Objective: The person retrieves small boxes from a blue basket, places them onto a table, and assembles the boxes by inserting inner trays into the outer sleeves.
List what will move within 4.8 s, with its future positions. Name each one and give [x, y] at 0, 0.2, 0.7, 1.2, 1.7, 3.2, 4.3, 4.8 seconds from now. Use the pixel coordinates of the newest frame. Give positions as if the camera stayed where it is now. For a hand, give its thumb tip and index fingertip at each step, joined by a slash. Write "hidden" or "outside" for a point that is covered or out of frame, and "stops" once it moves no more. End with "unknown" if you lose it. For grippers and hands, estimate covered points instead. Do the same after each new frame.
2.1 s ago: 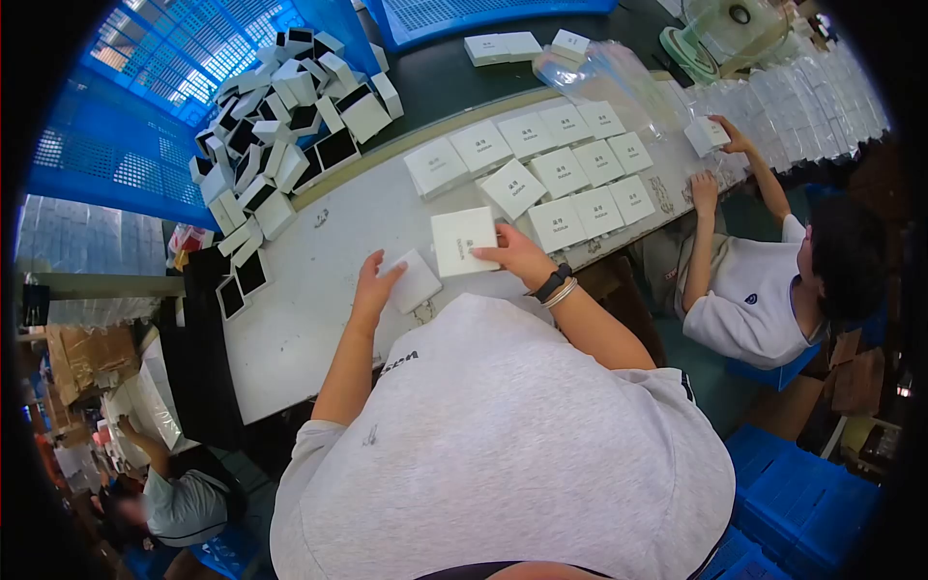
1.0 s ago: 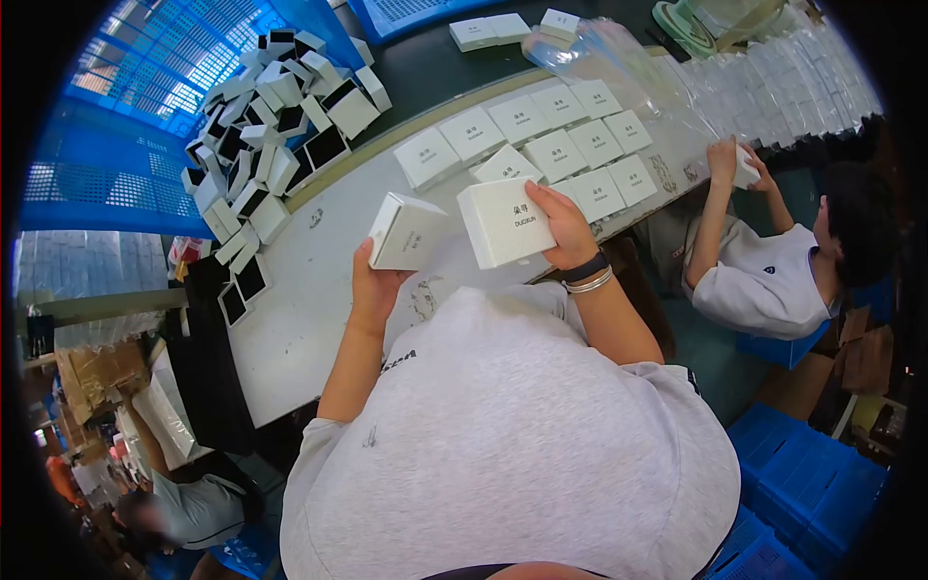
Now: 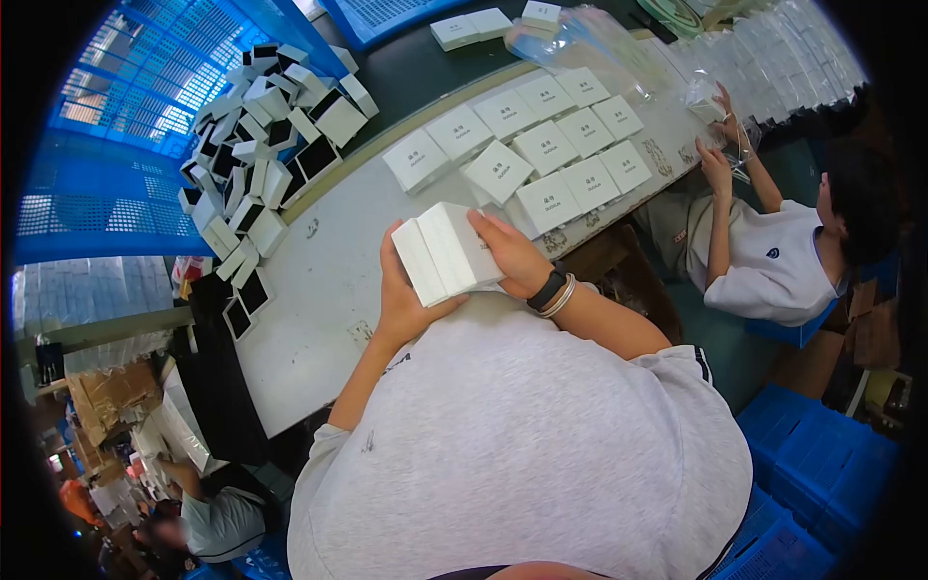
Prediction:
white printed box: [460, 246] [456, 244] [427, 225] [448, 196] stops
white printed box: [541, 14] [541, 14] [541, 14] [541, 14] [540, 4] [493, 39] [497, 260] [463, 272]
white printed box: [490, 23] [490, 23] [490, 23] [490, 23] [490, 23] [490, 23] [469, 283] [481, 305]
white printed box: [454, 32] [454, 32] [454, 32] [454, 32] [454, 32] [353, 160] [349, 286] [349, 286]
left hand: [466, 296]/[402, 222] [460, 293]/[402, 220] [429, 243]/[407, 235] [440, 201]/[431, 193] [382, 192]/[381, 195] [366, 182]/[326, 152] [448, 306]/[422, 278] [440, 274]/[433, 269]
right hand: [473, 212]/[450, 221] [469, 210]/[447, 225] [459, 226]/[474, 197] [496, 194]/[487, 156] [541, 7]/[549, 6] [490, 28]/[495, 13] [501, 258]/[488, 198] [486, 276]/[490, 259]

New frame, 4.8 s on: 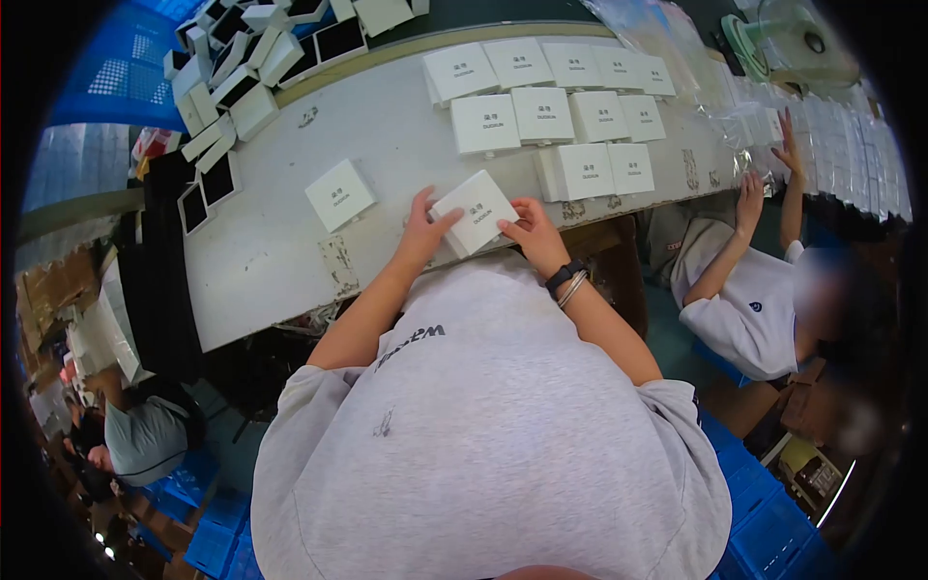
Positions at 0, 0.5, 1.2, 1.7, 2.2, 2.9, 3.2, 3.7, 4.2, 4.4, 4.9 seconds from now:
white printed box: [474, 212] [507, 184] [577, 169] [577, 169] [577, 169] [577, 169] [577, 169] [577, 169] hidden hidden hidden
white printed box: [339, 194] [339, 194] [339, 194] [427, 198] [417, 187] [419, 190] [419, 190] [419, 190] [419, 190] [419, 190] hidden
white inner tray with black lining: hidden hidden hidden hidden hidden [175, 132] [304, 201] [320, 209] [338, 231] [357, 271] [357, 271]
left hand: [451, 206]/[439, 197] [491, 198]/[463, 197] [422, 197]/[407, 147] [438, 235]/[399, 172] [424, 223]/[411, 172] [192, 127]/[184, 127] [324, 231]/[318, 221] [348, 240]/[338, 221] [357, 249]/[339, 227] [440, 317]/[447, 298] [510, 419]/[510, 409]
right hand: [502, 224]/[510, 207] [544, 218]/[532, 220] [588, 216]/[571, 221] [482, 213]/[471, 192] [469, 217]/[466, 210] [367, 173]/[371, 170] [412, 204]/[408, 198] unknown

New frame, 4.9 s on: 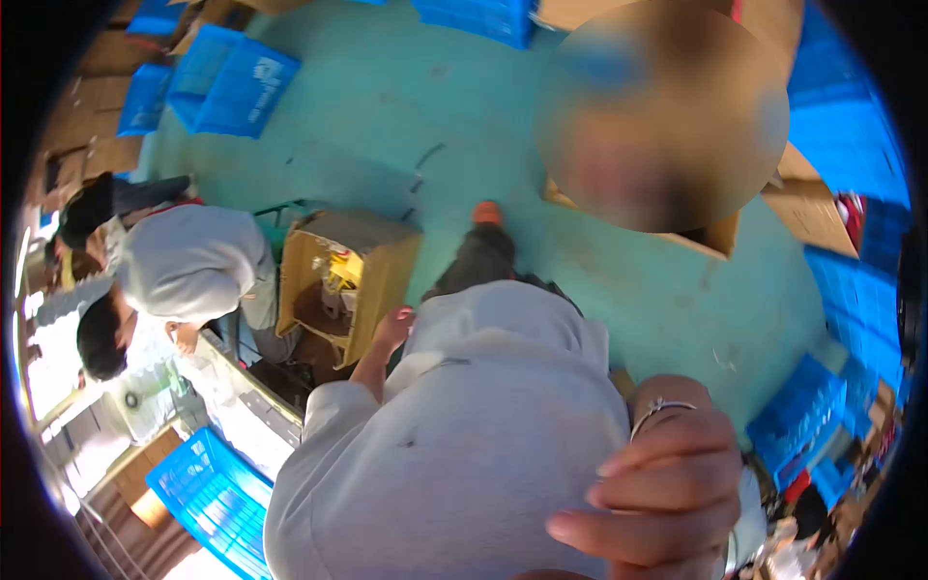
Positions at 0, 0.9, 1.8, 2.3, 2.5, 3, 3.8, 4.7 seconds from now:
large blue plastic basket: [232, 81] [232, 81] [232, 81] [234, 78] [236, 75] [244, 71] [258, 101] [278, 120]
left hand: [411, 315]/[410, 313] [379, 247]/[384, 250] [347, 171]/[355, 176] [283, 106]/[291, 109] [278, 95]/[287, 99] [302, 67]/[316, 69] [434, 38]/[439, 35] [428, 154]/[430, 154]
right hand: outside [294, 66]/[291, 42] [236, 61]/[236, 55] [229, 70]/[229, 67] [231, 64]/[232, 65] [247, 54]/[247, 56] [274, 55]/[276, 58] [284, 82]/[287, 82]

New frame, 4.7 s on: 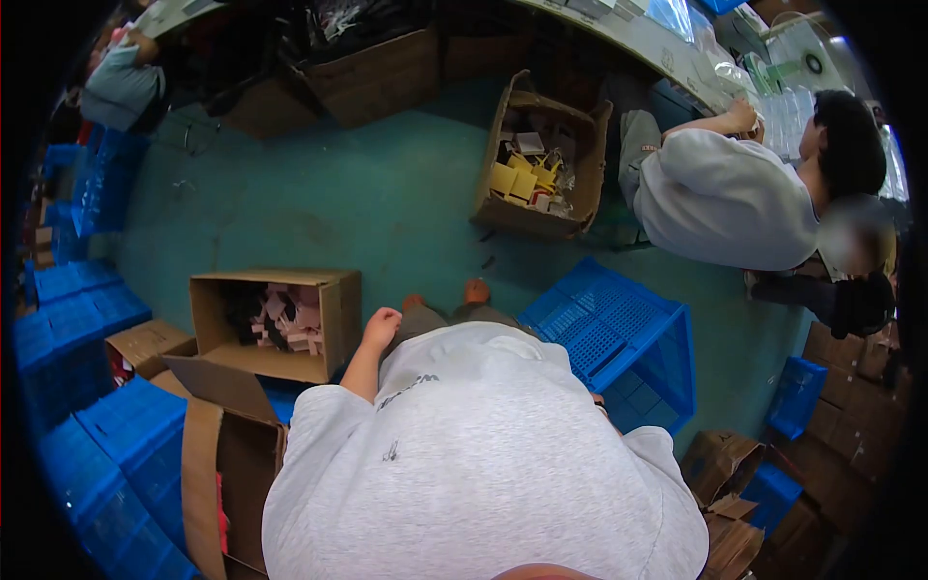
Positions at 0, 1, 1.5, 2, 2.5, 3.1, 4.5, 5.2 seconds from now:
large blue plastic basket: [616, 348] [515, 329] [490, 315] [467, 315] [445, 297] [408, 268] stops
white printed outer sleeve: hidden hidden hidden hidden [437, 299] [436, 288] [446, 225] [406, 316]
bunch of white outer sleeves: hidden hidden hidden hidden [466, 268] [465, 260] [423, 304] [424, 298]
left hand: [399, 315]/[399, 315] [377, 180]/[374, 180] [360, 107]/[361, 107] [359, 107]/[365, 103] [416, 227]/[430, 228] [460, 256]/[480, 250] [417, 305]/[435, 303] [422, 302]/[425, 301]
right hand: [590, 397]/[590, 394] [445, 367]/[453, 367] [397, 335]/[403, 335] [337, 287]/[347, 286] [350, 286]/[349, 291] [436, 285]/[427, 302] [436, 221]/[443, 226] [399, 306]/[393, 311]

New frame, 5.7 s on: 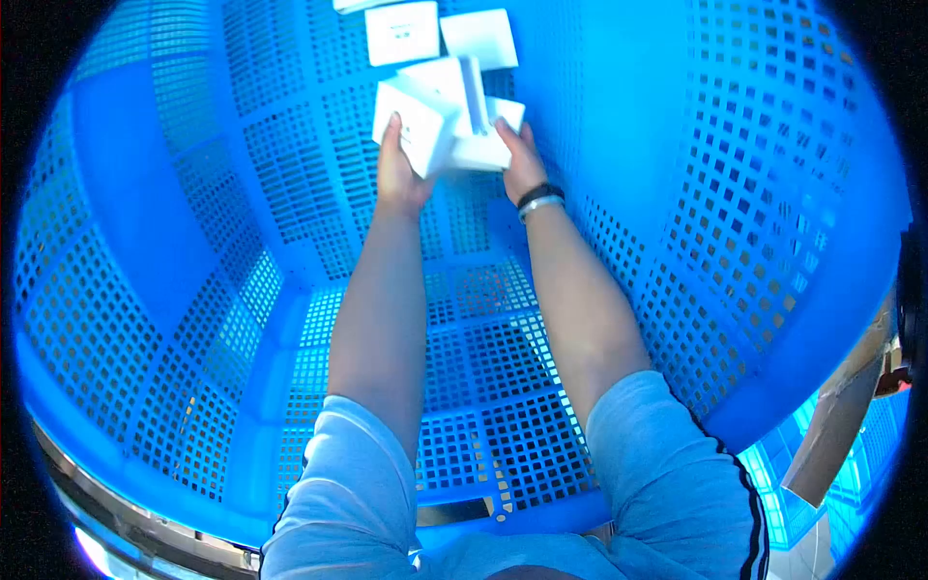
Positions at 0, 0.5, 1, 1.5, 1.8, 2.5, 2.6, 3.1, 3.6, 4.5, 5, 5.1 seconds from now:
white printed outer sleeve: [490, 135] hidden outside outside outside outside outside outside outside outside outside outside
bunch of white outer sleeves: [426, 113] hidden outside outside stops
right hand: [500, 119]/[500, 115] outside unknown

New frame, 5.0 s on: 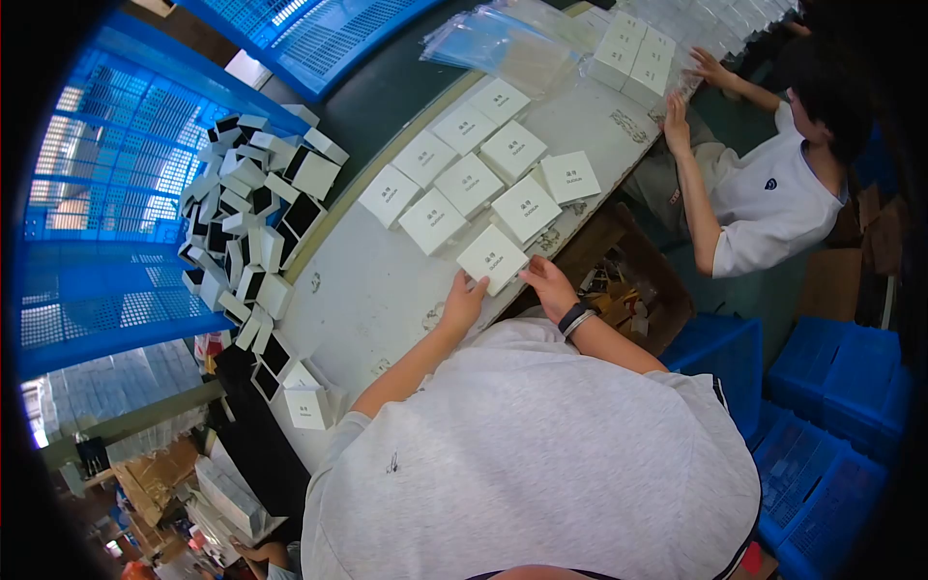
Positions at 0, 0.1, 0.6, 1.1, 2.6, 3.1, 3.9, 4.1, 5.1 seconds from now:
white printed box: [432, 220] [432, 220] [435, 216] [470, 179] stops
stack of white printed boxes: [468, 183] [468, 183] [473, 181] [500, 143] stops
white printed outer sleeve: [492, 258] [492, 257] [526, 201] stops
bunch of white outer sleeves: [309, 399] [309, 399] [309, 399] [309, 399] [309, 399] [309, 399] [309, 399] [303, 390] [349, 309]
stack of white printed boxes: [570, 177] [570, 177] [555, 174] [561, 144] stops
row of white printed boxes: [444, 142] [444, 142] [444, 142] [444, 142] [444, 142] [446, 131] [466, 114] stops
left hand: [487, 278]/[474, 268] [487, 276]/[473, 269] [438, 229]/[434, 233] [378, 211]/[368, 228] [469, 212]/[441, 214] [401, 187]/[384, 198] [358, 287]/[339, 283] [292, 387]/[269, 399] [359, 316]/[323, 309]
right hand: [523, 270]/[525, 255] [544, 265]/[545, 253] [564, 170]/[559, 160] [581, 213]/[574, 221] [595, 167]/[592, 175] [610, 175]/[607, 179] [558, 262]/[556, 265] [526, 294]/[530, 295] [598, 437]/[600, 433]

